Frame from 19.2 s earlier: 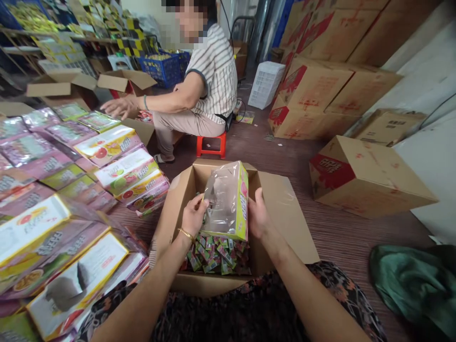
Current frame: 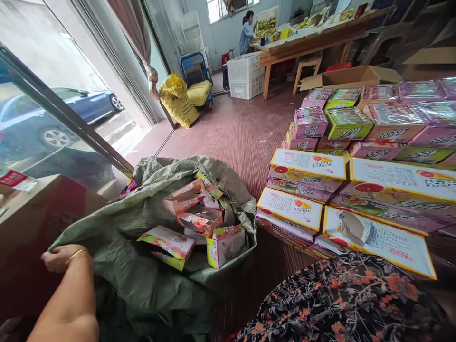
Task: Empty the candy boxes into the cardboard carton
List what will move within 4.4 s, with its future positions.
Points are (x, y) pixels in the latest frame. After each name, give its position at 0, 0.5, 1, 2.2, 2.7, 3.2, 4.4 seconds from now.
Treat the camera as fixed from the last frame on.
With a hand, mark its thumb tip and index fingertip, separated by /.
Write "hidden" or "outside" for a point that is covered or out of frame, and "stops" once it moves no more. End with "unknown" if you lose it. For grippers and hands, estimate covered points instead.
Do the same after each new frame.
torn white, yellow and pink candy box: (378, 242) (378, 242) (378, 242) (394, 224) (396, 226) (405, 227) hidden
large green woven sack: hidden hidden (231, 193) (262, 190) (262, 190) (262, 190) hidden

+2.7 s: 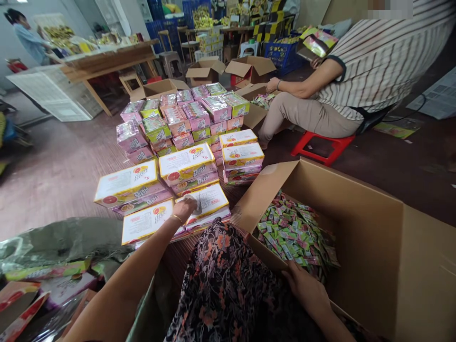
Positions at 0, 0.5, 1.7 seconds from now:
torn white, yellow and pink candy box: (205, 203) (205, 203) (371, 213)
left hand: (194, 207)/(196, 207) (198, 208)/(196, 197) (342, 219)/(336, 185)
right hand: (287, 270)/(284, 265) (287, 270)/(285, 267) (380, 215)/(367, 206)

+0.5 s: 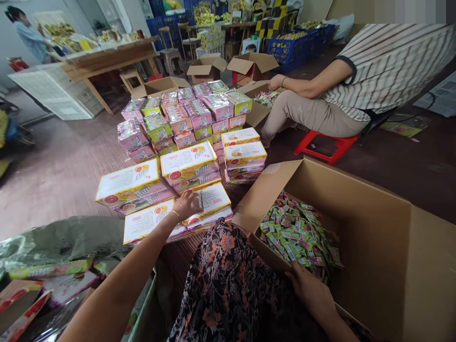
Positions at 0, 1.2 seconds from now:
torn white, yellow and pink candy box: (207, 202) (381, 214)
left hand: (200, 207)/(197, 196) (350, 220)/(343, 185)
right hand: (290, 271)/(288, 268) (391, 217)/(376, 207)

